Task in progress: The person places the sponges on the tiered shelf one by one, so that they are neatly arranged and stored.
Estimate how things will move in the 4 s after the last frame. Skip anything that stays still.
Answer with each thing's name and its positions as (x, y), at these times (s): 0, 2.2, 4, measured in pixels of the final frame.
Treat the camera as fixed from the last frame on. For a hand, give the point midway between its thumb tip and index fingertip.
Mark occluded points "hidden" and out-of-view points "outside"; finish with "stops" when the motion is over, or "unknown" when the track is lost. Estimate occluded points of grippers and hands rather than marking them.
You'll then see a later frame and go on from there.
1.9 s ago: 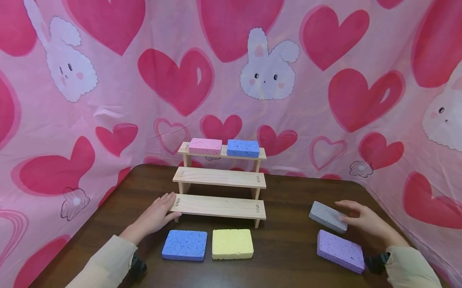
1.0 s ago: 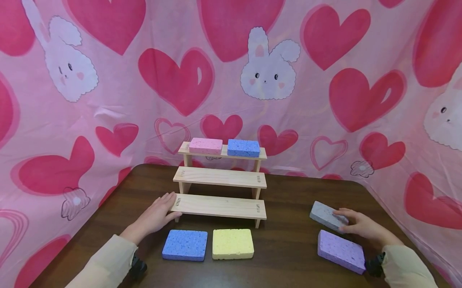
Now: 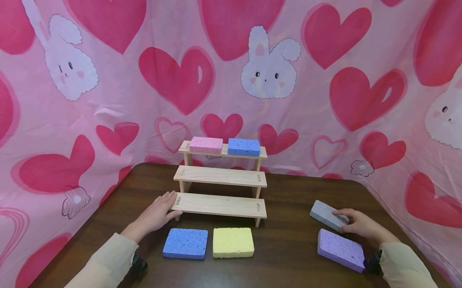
gray sponge: (329, 216) (309, 190) (271, 183)
right hand: (338, 225) (320, 198) (282, 189)

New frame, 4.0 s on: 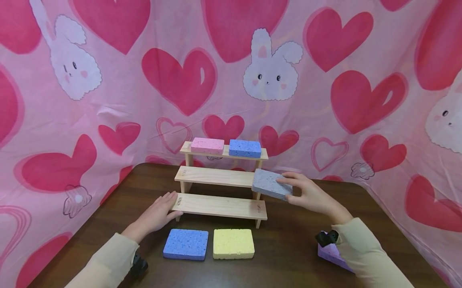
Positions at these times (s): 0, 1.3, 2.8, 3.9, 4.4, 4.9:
gray sponge: (272, 185) (238, 184) (209, 177) (204, 172) stops
right hand: (283, 191) (248, 189) (216, 180) (210, 174) (210, 174) (214, 173)

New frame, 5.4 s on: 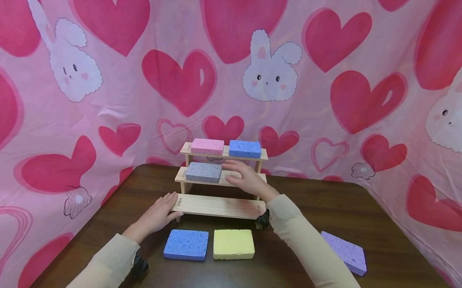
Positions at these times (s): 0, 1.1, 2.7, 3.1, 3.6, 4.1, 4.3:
right hand: (223, 173) (251, 179) (300, 197) (313, 207) (321, 224) (331, 239) (334, 244)

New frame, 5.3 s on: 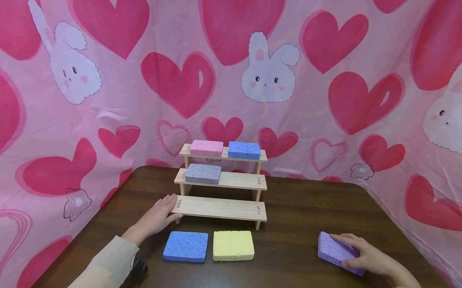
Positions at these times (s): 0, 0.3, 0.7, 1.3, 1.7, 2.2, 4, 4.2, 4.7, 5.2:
purple sponge: (341, 253) (340, 251) (335, 243) (324, 228) (316, 220) (308, 211) (267, 188) (262, 186) (253, 182) (245, 180)
right hand: (338, 251) (338, 250) (333, 242) (324, 228) (317, 221) (308, 212) (266, 188) (262, 187) (251, 183) (244, 181)

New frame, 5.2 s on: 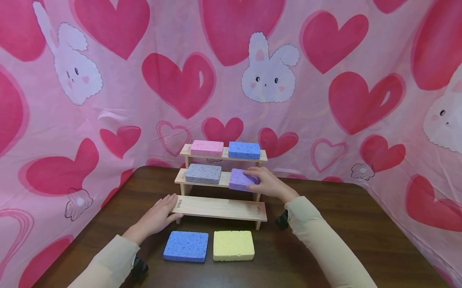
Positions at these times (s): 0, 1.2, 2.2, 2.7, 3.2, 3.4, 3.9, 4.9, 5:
right hand: (245, 181) (240, 180) (243, 177) (251, 179) (251, 192) (249, 201) (243, 220) (239, 250) (239, 252)

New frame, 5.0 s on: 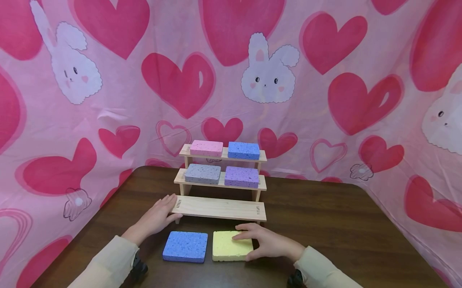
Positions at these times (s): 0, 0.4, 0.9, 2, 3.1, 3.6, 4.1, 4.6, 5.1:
yellow sponge: (233, 246) (233, 245) (234, 246) (227, 239) (208, 219) (203, 210) (203, 207) (202, 204) (201, 204)
right hand: (239, 252) (238, 254) (239, 254) (232, 247) (213, 225) (207, 217) (207, 213) (206, 210) (204, 210)

